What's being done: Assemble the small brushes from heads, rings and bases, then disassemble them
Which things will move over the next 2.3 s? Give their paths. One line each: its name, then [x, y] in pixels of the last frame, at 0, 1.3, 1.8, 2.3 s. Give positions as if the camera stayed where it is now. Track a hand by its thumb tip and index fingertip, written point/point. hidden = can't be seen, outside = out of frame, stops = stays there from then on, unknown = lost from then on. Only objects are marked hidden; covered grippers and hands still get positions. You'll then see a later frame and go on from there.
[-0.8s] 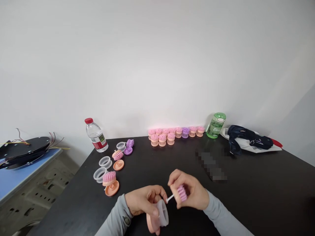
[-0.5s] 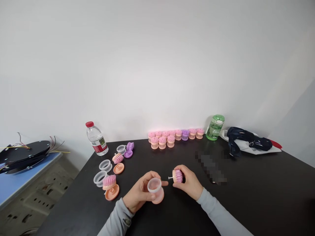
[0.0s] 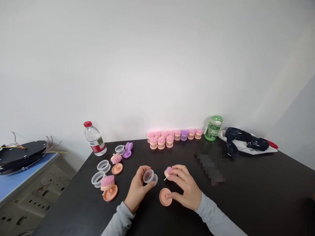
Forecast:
pink bristle brush head: [168, 172] [153, 174] [138, 169] [131, 167]
left hand: [154, 182]/[151, 171] [153, 192]/[158, 178] [137, 178]/[142, 170] [134, 168]/[135, 161]
right hand: [167, 195]/[167, 178] [175, 187]/[167, 169] [174, 188]/[166, 173] [174, 188]/[167, 171]

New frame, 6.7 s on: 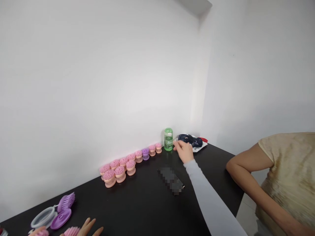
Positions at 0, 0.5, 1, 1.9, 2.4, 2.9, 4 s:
pink bristle brush head: [130, 165] [130, 165] [129, 174] outside outside outside hidden
clear plastic ring: [131, 170] [131, 170] [128, 180] outside outside outside outside
peach round brush base: [131, 172] [131, 172] [127, 184] outside hidden hidden outside
right hand: [174, 143]/[172, 149] [134, 183]/[132, 168] [128, 180]/[129, 171] outside/[118, 224] outside/[118, 229] outside/[119, 235] outside/[115, 234]

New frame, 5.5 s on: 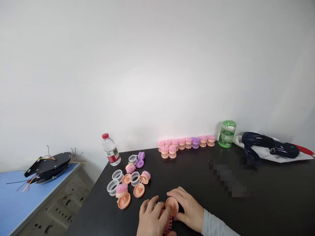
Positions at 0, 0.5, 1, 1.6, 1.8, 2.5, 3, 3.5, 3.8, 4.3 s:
pink bristle brush head: [168, 224] hidden hidden [123, 210] stops
peach round brush base: [172, 206] [137, 215] [136, 211] stops
pink bristle brush head: [172, 149] [172, 149] [172, 149] [175, 157] [178, 182] [182, 195] [182, 193] stops
clear plastic ring: [173, 154] [173, 154] [173, 154] [173, 161] [172, 189] [173, 198] [175, 197] stops
peach round brush base: [173, 156] [173, 156] [173, 156] [172, 163] [171, 193] [169, 200] hidden hidden hidden hidden
right hand: [175, 215]/[166, 197] [136, 233]/[133, 205] [167, 175]/[164, 161] [174, 163]/[174, 154] [176, 189]/[176, 173] [178, 212]/[175, 186] [179, 207]/[176, 186] [180, 211]/[176, 185] stops

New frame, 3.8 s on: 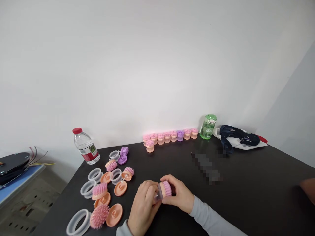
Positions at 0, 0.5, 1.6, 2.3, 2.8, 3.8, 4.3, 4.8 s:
pink bristle brush head: [165, 189] [166, 189] [164, 181] [164, 181] [164, 181] [131, 176] [127, 180] [122, 183]
clear plastic ring: [158, 191] [159, 191] [157, 191] [151, 188] [150, 193] [125, 197] [113, 199] [113, 199]
peach round brush base: hidden hidden [164, 190] [173, 179] [171, 181] [139, 182] hidden hidden
left hand: [159, 196]/[160, 197] [160, 197]/[159, 198] [163, 199]/[157, 184] [152, 183]/[151, 186] [155, 201]/[156, 176] [133, 185]/[135, 173] [139, 197]/[142, 181] [136, 193]/[140, 184]
right hand: [163, 205]/[160, 181] [163, 204]/[161, 182] [161, 208]/[160, 180] [175, 183]/[171, 173] [172, 192]/[166, 176] [139, 193]/[133, 179] [152, 164]/[149, 150] [149, 151]/[150, 143]

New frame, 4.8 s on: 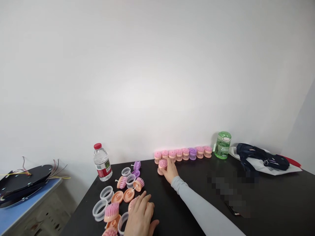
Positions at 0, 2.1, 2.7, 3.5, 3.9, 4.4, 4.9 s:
pink bristle brush head: [163, 164] [185, 215] [186, 219] [187, 207] [185, 200] stops
clear plastic ring: [161, 169] [177, 218] [179, 222] [172, 216] [178, 219] [179, 222] [166, 235]
peach round brush base: [161, 172] hidden hidden [179, 216] [185, 219] [186, 222] [201, 190]
left hand: [150, 219]/[154, 208] [177, 224]/[178, 228] [181, 229]/[180, 231] [179, 223]/[170, 205] outside/[175, 210] [187, 230]/[176, 218] outside/[171, 225]
right hand: [162, 169]/[162, 160] outside/[178, 208] outside/[180, 214] [183, 225]/[182, 196] outside/[181, 209] [184, 235]/[181, 214] [197, 194]/[200, 184]

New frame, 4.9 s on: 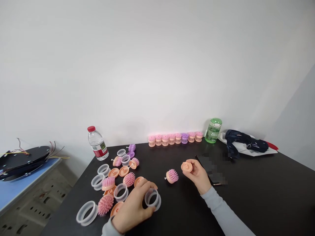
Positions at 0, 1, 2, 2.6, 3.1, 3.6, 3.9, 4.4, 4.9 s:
pink bristle brush head: [172, 176] [148, 192] hidden [141, 187] stops
clear plastic ring: [153, 199] [136, 192] [129, 189] stops
peach round brush base: [187, 167] [153, 182] [153, 181] stops
assembled pink brush with peach base: [199, 137] [199, 137] [199, 137] [199, 137] [197, 134] [201, 143] [175, 173] [165, 190] [164, 191]
left hand: [148, 209]/[157, 192] [128, 200]/[146, 178] [149, 188]/[153, 178] [163, 196]/[172, 188] unknown
right hand: [183, 170]/[186, 163] [151, 190]/[155, 183] [149, 192]/[149, 179] [170, 156]/[170, 149] [192, 133]/[194, 130] [199, 137]/[201, 135] [174, 175]/[176, 163] [165, 191]/[166, 188] [166, 197]/[166, 180]

